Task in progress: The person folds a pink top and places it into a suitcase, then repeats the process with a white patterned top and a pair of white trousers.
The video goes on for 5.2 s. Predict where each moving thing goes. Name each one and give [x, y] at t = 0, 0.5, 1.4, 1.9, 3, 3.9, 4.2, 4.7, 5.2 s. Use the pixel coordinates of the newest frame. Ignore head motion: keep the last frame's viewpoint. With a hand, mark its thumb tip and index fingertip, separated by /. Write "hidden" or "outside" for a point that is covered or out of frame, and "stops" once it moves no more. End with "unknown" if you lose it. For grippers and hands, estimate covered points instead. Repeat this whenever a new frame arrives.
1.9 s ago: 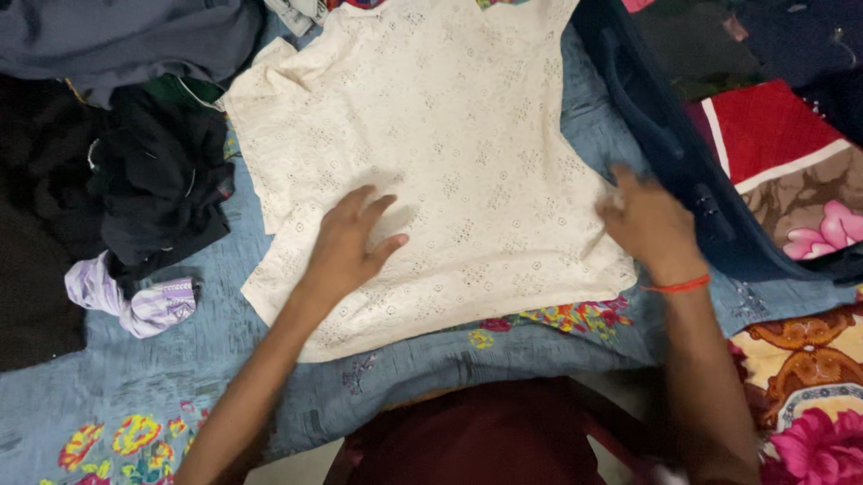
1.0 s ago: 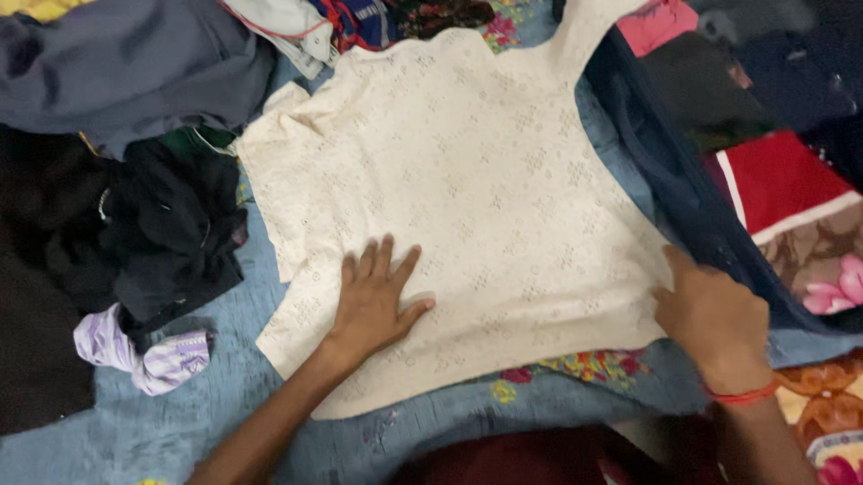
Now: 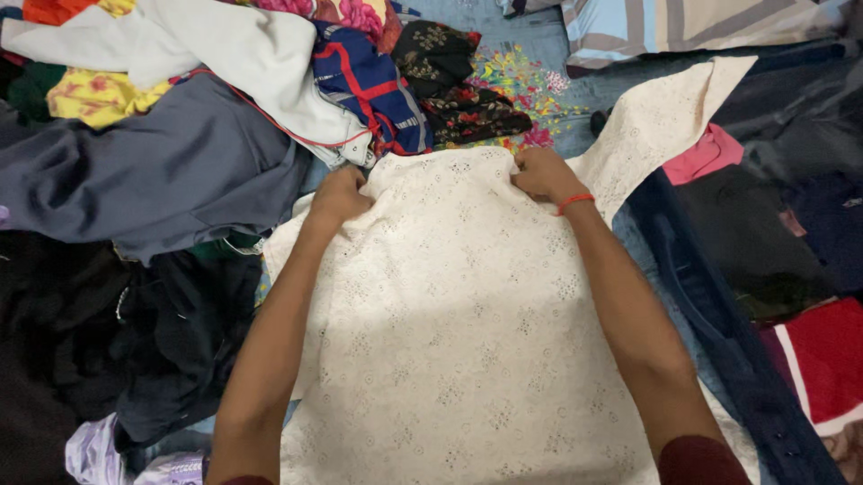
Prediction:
white patterned top: [456, 323] [453, 307] [485, 312] [484, 343] [498, 306] [500, 315] [504, 320] [526, 323] [522, 329]
left hand: [373, 200]/[363, 182] [353, 168]/[350, 131] [301, 278]/[286, 254] [227, 215]/[219, 202] [400, 147]/[392, 142] [419, 179]/[409, 155] [438, 309]/[401, 313] [451, 450]/[469, 394] outside/[509, 468]
right hand: [515, 179]/[523, 177] [511, 161]/[524, 128] [345, 312]/[327, 260] [352, 286]/[354, 225] [545, 191]/[521, 184] [541, 213]/[577, 179] [542, 265]/[561, 222] [495, 407]/[481, 354] [527, 457]/[517, 387]

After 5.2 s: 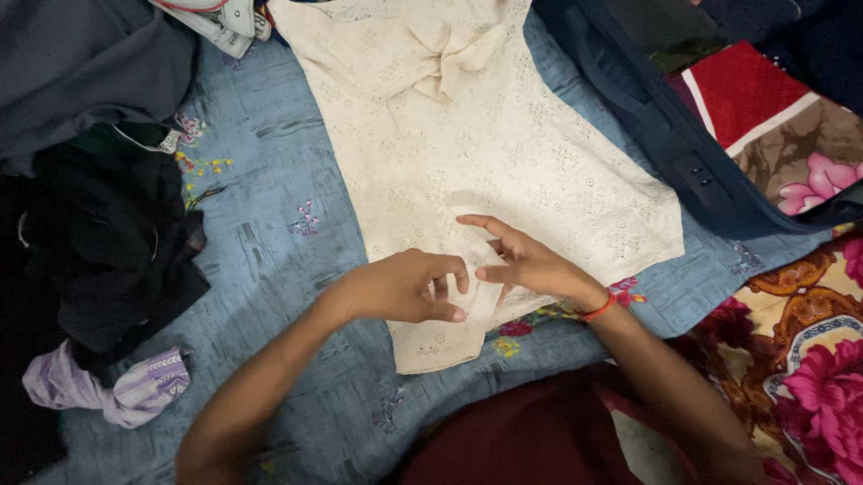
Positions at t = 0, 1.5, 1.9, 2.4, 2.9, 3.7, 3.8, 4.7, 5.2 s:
white patterned top: [452, 159] [463, 158] [437, 167] [433, 159] [440, 163] [450, 149] [451, 148] [453, 153] [458, 155]
left hand: [462, 319]/[465, 287] [372, 74]/[378, 56] [354, 58]/[338, 5] [363, 40]/outside [404, 60]/outside [440, 201]/[433, 165] [445, 191]/[443, 157] [431, 296]/[441, 289] [461, 271]/[454, 263]
right hand: [479, 275]/[460, 222] [482, 97]/[477, 54] [450, 47]/[450, 23] [522, 3]/outside [516, 38]/[517, 30] [464, 196]/[472, 148] [464, 200]/[472, 150] [461, 271]/[445, 251] [503, 244]/[492, 227]

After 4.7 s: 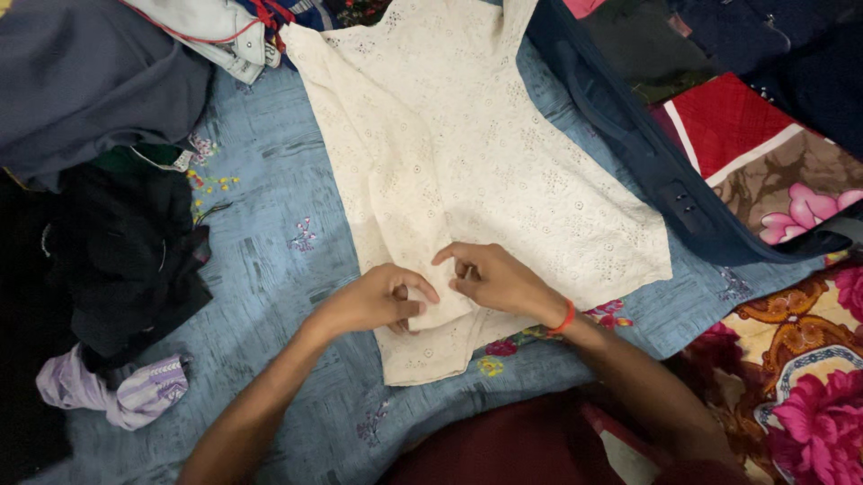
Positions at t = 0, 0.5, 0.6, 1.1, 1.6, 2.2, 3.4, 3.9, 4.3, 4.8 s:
white patterned top: [445, 172] [449, 175] [451, 175] [447, 170] [459, 172] [436, 178] [419, 185] [421, 185] [428, 183] [419, 166]
left hand: [423, 308]/[433, 302] [451, 284]/[445, 277] [468, 253]/[464, 241] [550, 161]/[598, 139] [555, 145]/[579, 130] [464, 179]/[480, 166] [432, 176]/[452, 175] [444, 61]/[455, 35] [461, 83]/[450, 8] outside
right hand: [452, 284]/[437, 265] [492, 259]/[483, 243] [529, 235]/[524, 212] [636, 225]/[643, 178] [633, 234]/[623, 198] [528, 283]/[515, 248] [494, 267]/[471, 243] outside outside outside

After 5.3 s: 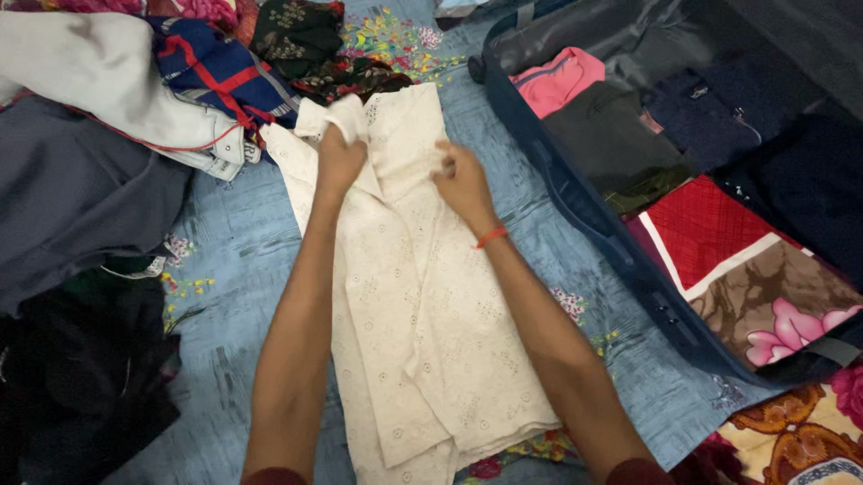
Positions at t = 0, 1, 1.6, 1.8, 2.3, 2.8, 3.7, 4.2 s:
left hand: [360, 138]/[358, 120] [368, 148]/[343, 139] [333, 147]/[312, 131] [332, 169]/[316, 155] [351, 200]/[333, 188] [414, 302]/[412, 257] [405, 362]/[410, 357] [409, 345]/[404, 343]
right hand: [431, 174]/[436, 143] [434, 202]/[428, 161] [402, 206]/[386, 183] [409, 202]/[395, 181] [404, 332]/[417, 320] [432, 372]/[416, 344] [446, 451]/[431, 445] [450, 404]/[436, 392]

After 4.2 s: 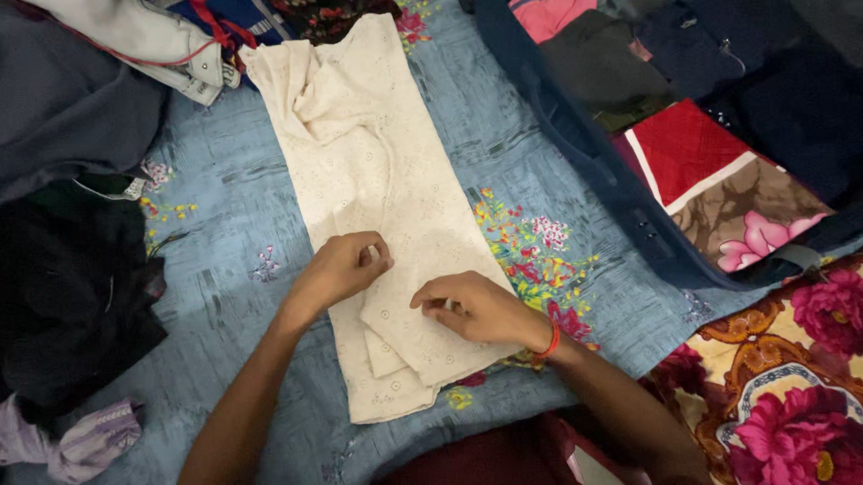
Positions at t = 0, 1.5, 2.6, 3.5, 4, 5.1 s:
white patterned top: [384, 209] [371, 220] [366, 211] [370, 212] [374, 205] [371, 212]
left hand: [389, 264]/[384, 263] [255, 58]/[245, 55] [361, 202]/[357, 192] [389, 297]/[406, 285] [411, 308]/[417, 301] [437, 349]/[428, 323]
right hand: [428, 314]/[415, 304] [325, 167]/[305, 109] [431, 166]/[418, 158] [450, 247]/[432, 231] [459, 272]/[444, 239] [481, 319]/[454, 285]

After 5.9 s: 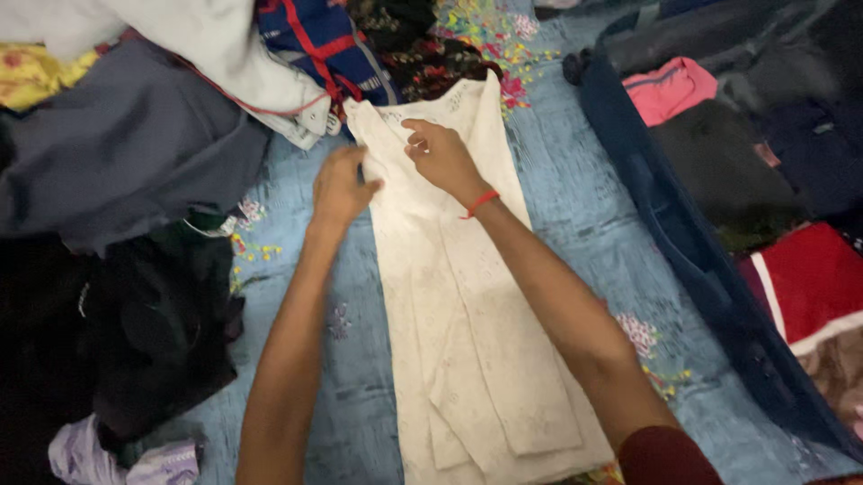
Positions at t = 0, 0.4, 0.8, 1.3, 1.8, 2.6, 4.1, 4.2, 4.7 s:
white patterned top: [461, 280] [456, 274] [459, 274] [462, 277] [464, 279] [464, 277] [460, 260] [457, 259] [453, 246]
left hand: [379, 182]/[364, 147] [383, 193]/[362, 120] [401, 179]/[361, 98] [374, 174]/[346, 121] [490, 178]/[489, 145] [482, 241]/[486, 194] [408, 405]/[423, 400] [396, 351]/[412, 352] [386, 345]/[373, 295]
right hand: [405, 149]/[400, 125] [401, 128]/[401, 108] [415, 144]/[419, 113] [438, 199]/[438, 151] [461, 237]/[467, 193] [471, 252]/[485, 192] [579, 397]/[549, 383] [547, 361]/[534, 336] [526, 306]/[529, 258]

